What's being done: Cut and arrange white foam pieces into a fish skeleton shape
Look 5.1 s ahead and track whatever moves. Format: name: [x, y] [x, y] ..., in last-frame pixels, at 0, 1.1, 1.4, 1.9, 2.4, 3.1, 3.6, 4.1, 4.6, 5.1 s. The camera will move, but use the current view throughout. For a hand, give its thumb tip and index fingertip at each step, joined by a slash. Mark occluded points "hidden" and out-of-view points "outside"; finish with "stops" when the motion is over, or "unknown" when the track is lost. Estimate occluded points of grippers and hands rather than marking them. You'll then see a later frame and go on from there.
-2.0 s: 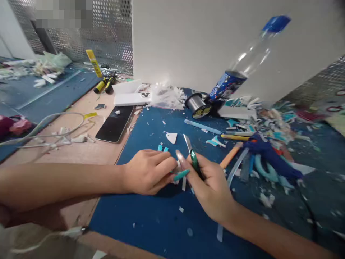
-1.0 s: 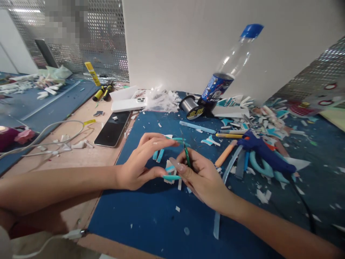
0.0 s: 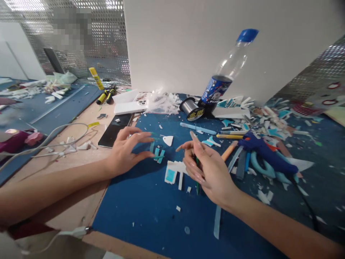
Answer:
green craft knife: [197, 170] [205, 179] [207, 181] [203, 186] [213, 175] [218, 194] [231, 176] [208, 174] [203, 180] [200, 180]
stepped white foam sheet: [176, 167] [185, 173] [191, 174] [186, 170] [189, 166] [188, 166] [188, 168] [186, 165] [184, 164] [183, 164]
blue-topped foam square: [170, 176] [176, 180] [182, 180] [180, 175] [181, 175] [180, 174] [179, 176] [179, 174] stops
white foam strip: [181, 181] [181, 181] [181, 181] [188, 186] [187, 172] [192, 180] stops
thin white foam strip: hidden [195, 183] [198, 181] [194, 184] [195, 179] [196, 173] stops
left hand: [156, 155]/[154, 137] [158, 218]/[176, 182] [170, 241]/[182, 180] [169, 248]/[183, 168] [170, 242]/[183, 170] [170, 233]/[181, 169] [162, 233]/[180, 186] [162, 231]/[185, 186] stops

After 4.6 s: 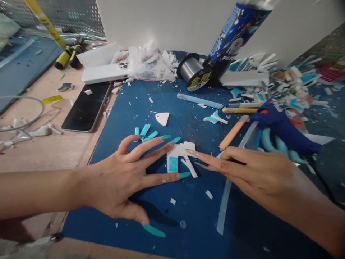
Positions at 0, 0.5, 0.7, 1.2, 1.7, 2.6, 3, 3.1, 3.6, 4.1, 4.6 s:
green craft knife: [206, 167] [201, 167] [201, 165] [201, 164] [201, 167] [202, 166] [201, 165] [201, 166] [195, 161] stops
right hand: [224, 162]/[195, 154] [220, 164]/[191, 153] [220, 166]/[192, 154] [215, 166]/[193, 152] [218, 163]/[192, 151] [221, 162]/[192, 153] [224, 162]/[187, 151] [224, 162]/[186, 150] [218, 165]/[189, 150] stops

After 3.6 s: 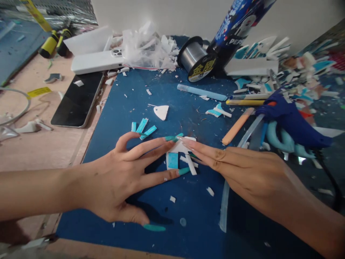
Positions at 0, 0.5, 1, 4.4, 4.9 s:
right hand: [221, 162]/[191, 146] [221, 160]/[189, 148] [221, 161]/[190, 148] [224, 157]/[187, 150] [223, 157]/[184, 150]

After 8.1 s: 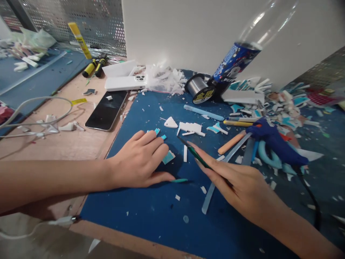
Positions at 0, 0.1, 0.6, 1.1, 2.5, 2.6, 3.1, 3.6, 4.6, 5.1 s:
green craft knife: [197, 155] [195, 159] [188, 170] [223, 157] [188, 168] stops
left hand: [177, 180]/[158, 158] [172, 190]/[163, 165] [164, 199]/[171, 178] [163, 193]/[171, 177] [162, 197]/[173, 173] [161, 195]/[171, 169] [153, 191]/[170, 174] [152, 179]/[169, 174] stops
right hand: [204, 170]/[191, 146] [206, 174]/[189, 150] [203, 191]/[185, 162] [218, 175]/[205, 162] [201, 179]/[183, 157] [203, 179]/[183, 158] [208, 175]/[186, 161] [207, 175]/[185, 159] stops

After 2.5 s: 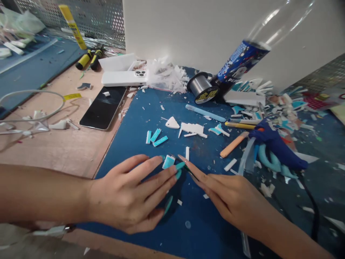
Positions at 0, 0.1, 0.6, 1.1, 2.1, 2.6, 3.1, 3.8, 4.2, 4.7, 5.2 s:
left hand: [164, 204]/[175, 178] [163, 202]/[173, 174] [154, 197]/[172, 178] [153, 184]/[170, 177] [153, 183]/[169, 179] [153, 181]/[169, 179] [153, 182]/[169, 178] [150, 185]/[171, 177] [150, 183]/[172, 176] [148, 184]/[170, 178] [149, 180]/[170, 177]
right hand: [203, 183]/[185, 160] [205, 183]/[186, 161] [210, 180]/[188, 164] [209, 178]/[187, 162] [207, 178]/[187, 163] [207, 178]/[186, 165] [208, 174]/[186, 162] [208, 174]/[186, 162] [209, 173]/[184, 162] [214, 173]/[185, 161] [215, 174]/[186, 161]

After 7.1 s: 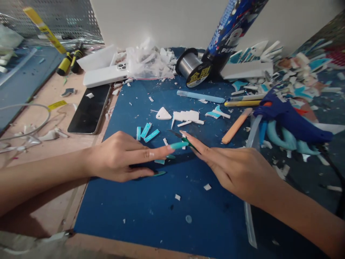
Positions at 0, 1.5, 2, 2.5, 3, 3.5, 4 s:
green craft knife: [190, 145] [192, 141] [201, 136] [185, 169] [183, 168] [182, 168] [180, 170]
blue-topped foam square: [160, 161] [150, 161] [155, 157] [157, 159] [160, 158] [159, 159] [158, 162]
left hand: [151, 170]/[177, 148] [157, 172]/[158, 143] [154, 155]/[160, 149] [161, 166]/[168, 157] [163, 162]/[170, 153] [160, 162]/[167, 155] [160, 165]/[164, 159]
right hand: [208, 155]/[186, 137] [204, 153]/[188, 132] [209, 150]/[195, 125] [193, 184]/[184, 195] [190, 180]/[183, 194] [191, 181]/[181, 191] [191, 182]/[177, 186]

